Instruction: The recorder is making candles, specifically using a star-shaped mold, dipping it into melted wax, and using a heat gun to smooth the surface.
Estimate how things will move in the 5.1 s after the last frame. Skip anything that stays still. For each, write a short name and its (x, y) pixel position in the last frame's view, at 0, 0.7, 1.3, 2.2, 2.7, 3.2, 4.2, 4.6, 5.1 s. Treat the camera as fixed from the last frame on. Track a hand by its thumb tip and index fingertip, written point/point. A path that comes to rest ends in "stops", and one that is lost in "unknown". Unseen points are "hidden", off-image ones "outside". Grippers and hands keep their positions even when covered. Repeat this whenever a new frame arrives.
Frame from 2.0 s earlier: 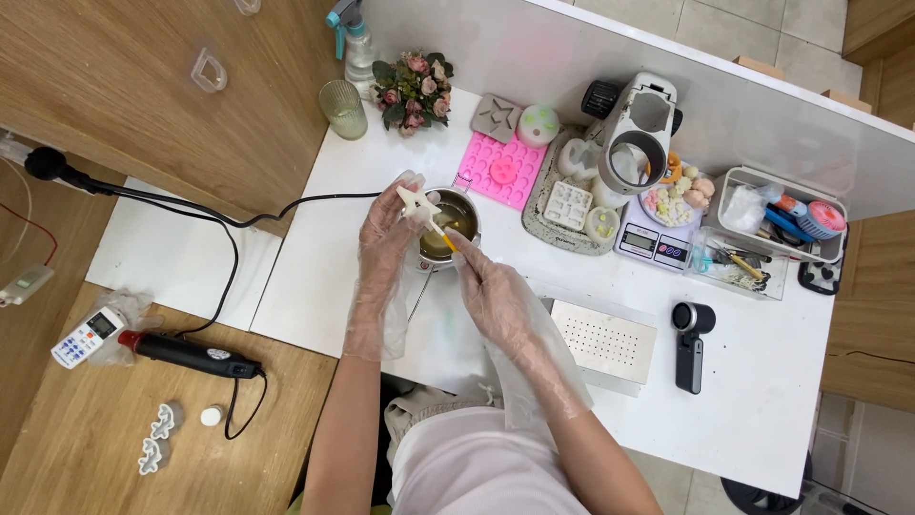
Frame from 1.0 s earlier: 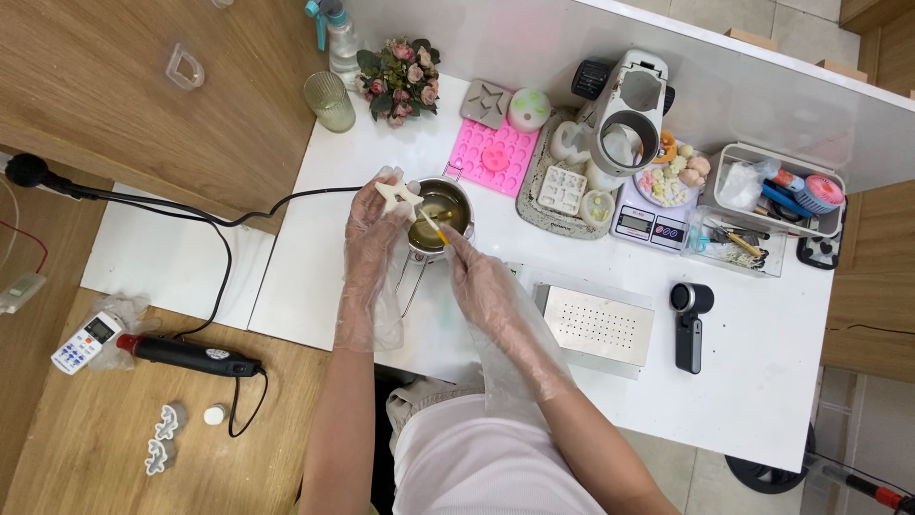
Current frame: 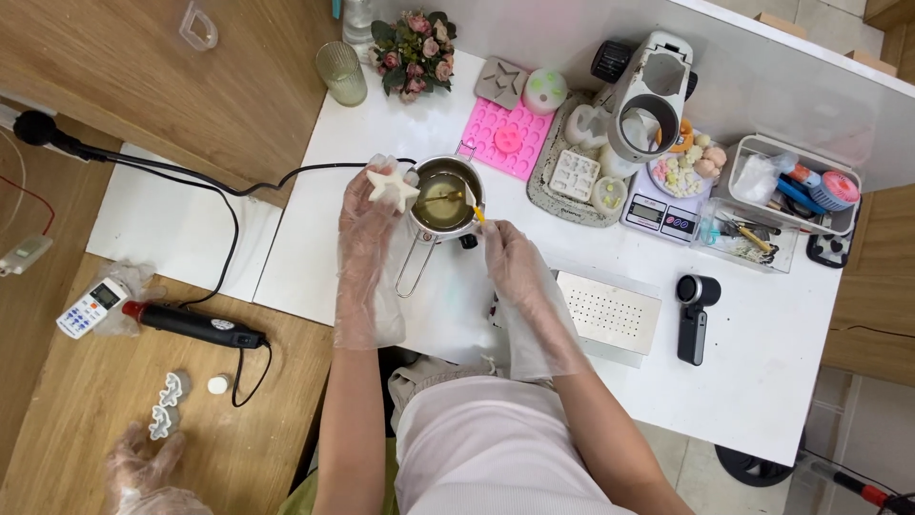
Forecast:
white wax star: (392, 186) (389, 260) (380, 252) (377, 259) (379, 257) (368, 258) (385, 255) stops
yellow-handled craft knife: (478, 213) (472, 246) (483, 256) (440, 247) (451, 251) (442, 242) (440, 247) (474, 265) (452, 256)
left hand: (390, 198)/(377, 165) (384, 269)/(388, 237) (366, 259)/(376, 227) (365, 266)/(370, 236) (369, 266)/(373, 235) (364, 269)/(363, 236) (373, 262)/(375, 233) stops
right hand: (486, 227)/(482, 231) (482, 247)/(478, 269) (494, 260)/(489, 273) (447, 269)/(455, 255) (465, 259)/(460, 273) (453, 258)/(457, 258) (454, 265)/(456, 258) (482, 279)/(483, 280) (460, 272)/(470, 267)

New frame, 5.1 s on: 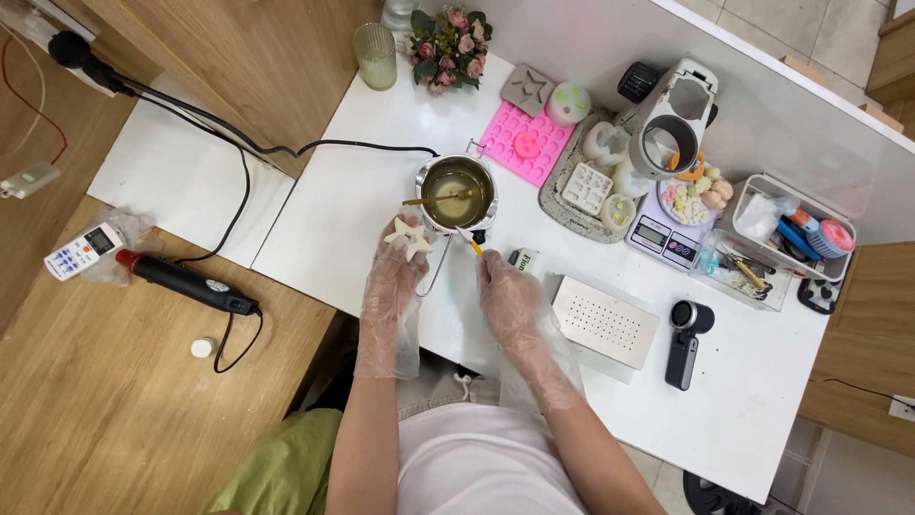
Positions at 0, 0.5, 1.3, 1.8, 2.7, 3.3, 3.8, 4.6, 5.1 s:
white wax star: (409, 239) (410, 239) (408, 240) (425, 212) (439, 200) (436, 204) (445, 196) (436, 213) (398, 247)
yellow-handled craft knife: (475, 246) (455, 240) (494, 290) (479, 241) (468, 209) (471, 202) (473, 185) (482, 193) (459, 234)
left hand: (402, 242)/(401, 216) (401, 241)/(403, 217) (408, 244)/(404, 220) (404, 199)/(423, 187) (422, 182)/(436, 176) (437, 219)/(436, 199) (449, 208)/(446, 192) (436, 228)/(434, 207) (391, 245)/(392, 236)
right hand: (481, 263)/(490, 260) (467, 249)/(456, 266) (507, 299)/(496, 312) (493, 266)/(490, 239) (480, 228)/(475, 204) (477, 223)/(473, 200) (478, 207)/(476, 183) (488, 212)/(487, 196) (472, 236)/(465, 255)

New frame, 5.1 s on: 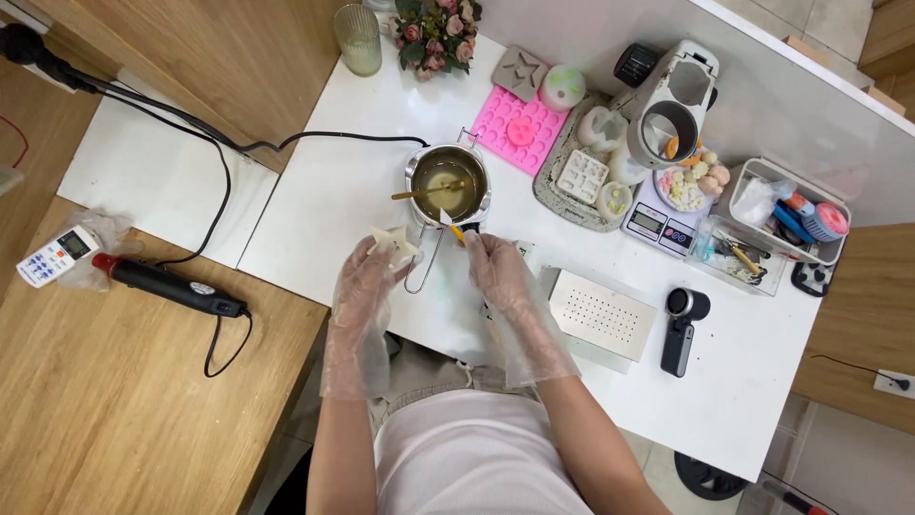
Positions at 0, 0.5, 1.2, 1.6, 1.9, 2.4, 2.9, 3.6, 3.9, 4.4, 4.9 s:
white wax star: (393, 246) (414, 257) (415, 244) (415, 249) (418, 243) (421, 245) (380, 251) (567, 283) (592, 295) (698, 274) (619, 218)
yellow-handled craft knife: (456, 232) (452, 230) (461, 252) (453, 226) (449, 241) (470, 239) (496, 249) (595, 274) (618, 288) (729, 273) (648, 213)
left hand: (386, 245)/(386, 235) (408, 258)/(408, 245) (408, 244)/(410, 239) (405, 249)/(415, 251) (408, 243)/(417, 245) (411, 245)/(421, 238) (374, 248)/(377, 242) (556, 282)/(565, 269) (612, 302)/(600, 275) (596, 325)/(567, 301) (567, 354)/(535, 335)
right hand: (469, 234)/(462, 253) (461, 233)/(462, 259) (470, 258)/(473, 267) (459, 250)/(463, 225) (457, 263)/(460, 232) (482, 253)/(481, 243) (516, 254)/(494, 277) (580, 288)/(572, 274) (611, 305)/(589, 301) (712, 279)/(694, 280) (637, 219)/(622, 223)

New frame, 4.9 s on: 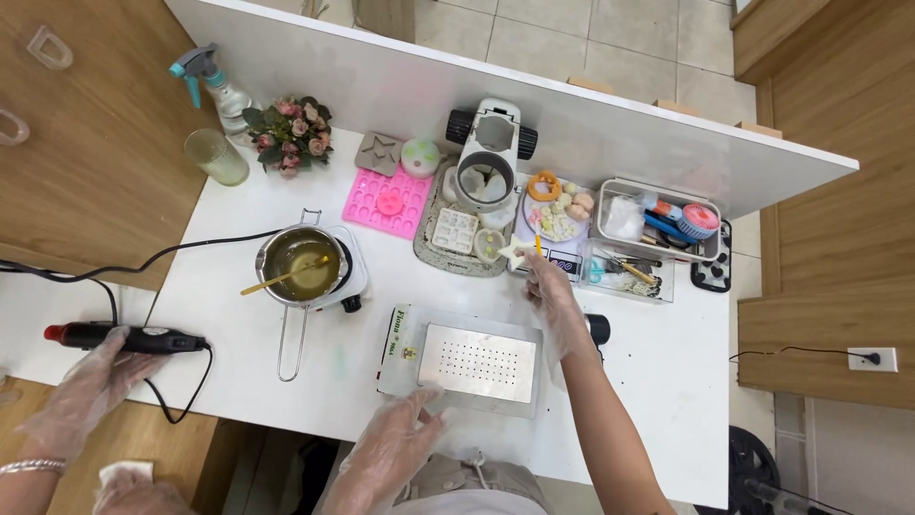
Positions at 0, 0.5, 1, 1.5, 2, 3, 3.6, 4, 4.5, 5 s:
white wax star: (516, 256) (516, 219) (492, 236) (464, 258) (497, 275) (461, 235) stops
yellow-handled craft knife: (539, 246) (532, 210) (473, 230) (493, 257) (523, 277) (497, 225) (530, 339) (537, 336) (556, 333) (536, 340)
left hand: (451, 410)/(434, 395) (442, 407)/(421, 391) (418, 413)/(404, 395) (421, 412)/(403, 393) (421, 402)/(398, 386) (288, 384)/(272, 374) (313, 329)/(299, 323) (318, 324)/(310, 331) (246, 326)/(259, 326) (313, 326)/(306, 322)
right hand: (530, 254)/(520, 260) (522, 218)/(510, 223) (471, 238)/(470, 229) (485, 270)/(479, 264) (513, 287)/(508, 279) (498, 236)/(499, 224) (518, 350)/(514, 329) (525, 344)/(521, 325) (537, 339)/(536, 323) (521, 349)/(519, 330)

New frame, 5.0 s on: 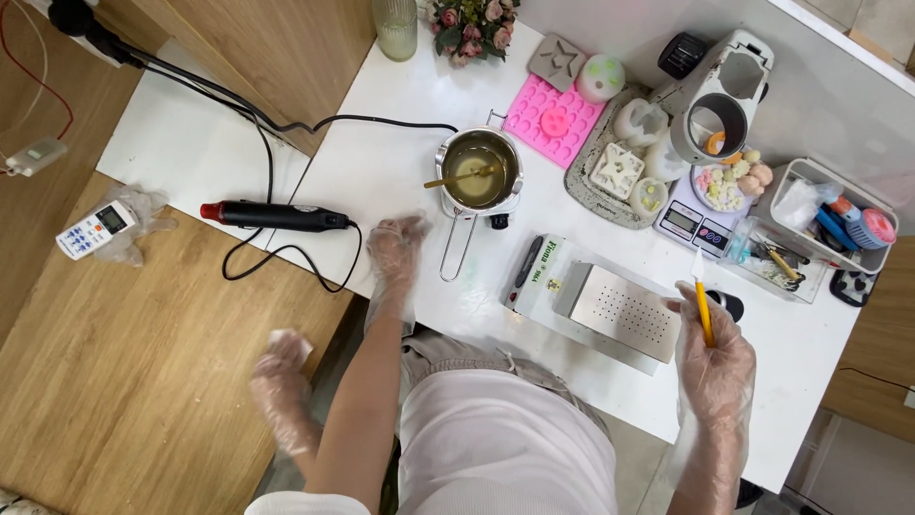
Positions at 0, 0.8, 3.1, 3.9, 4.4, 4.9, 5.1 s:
yellow-handled craft knife: (703, 309) (741, 310) (743, 313) (692, 259) (708, 315) (702, 316) (681, 320)
right hand: (684, 313)/(682, 294) (716, 312)/(718, 295) (733, 317)/(723, 312) (688, 266)/(694, 277) (708, 324)/(708, 329) (709, 348)/(704, 340) (693, 351)/(688, 349)

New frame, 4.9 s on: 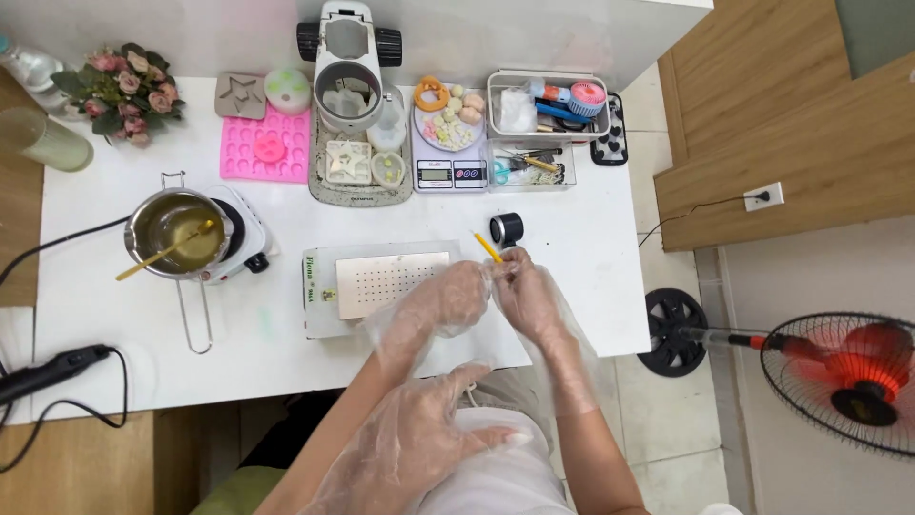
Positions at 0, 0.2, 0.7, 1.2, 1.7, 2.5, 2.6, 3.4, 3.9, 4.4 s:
yellow-handled craft knife: (488, 249) (465, 265) hidden hidden hidden hidden hidden hidden hidden hidden
left hand: (506, 438)/(479, 367) (542, 429)/(515, 362) (568, 377)/(539, 359) (354, 237)/(328, 221) (339, 212)/(324, 201) (382, 229)/(355, 200) (385, 230)/(355, 200) (393, 235)/(369, 228) (385, 237)/(367, 231) (299, 157)/(275, 147)
right hand: (504, 274)/(502, 268) (488, 285)/(485, 286) (465, 319)/(464, 306) (534, 286)/(534, 278) (491, 307)/(496, 294) (427, 256)/(430, 232) (414, 244)/(417, 222) (381, 211)/(377, 173) (374, 223)/(379, 180) (382, 212)/(377, 174)

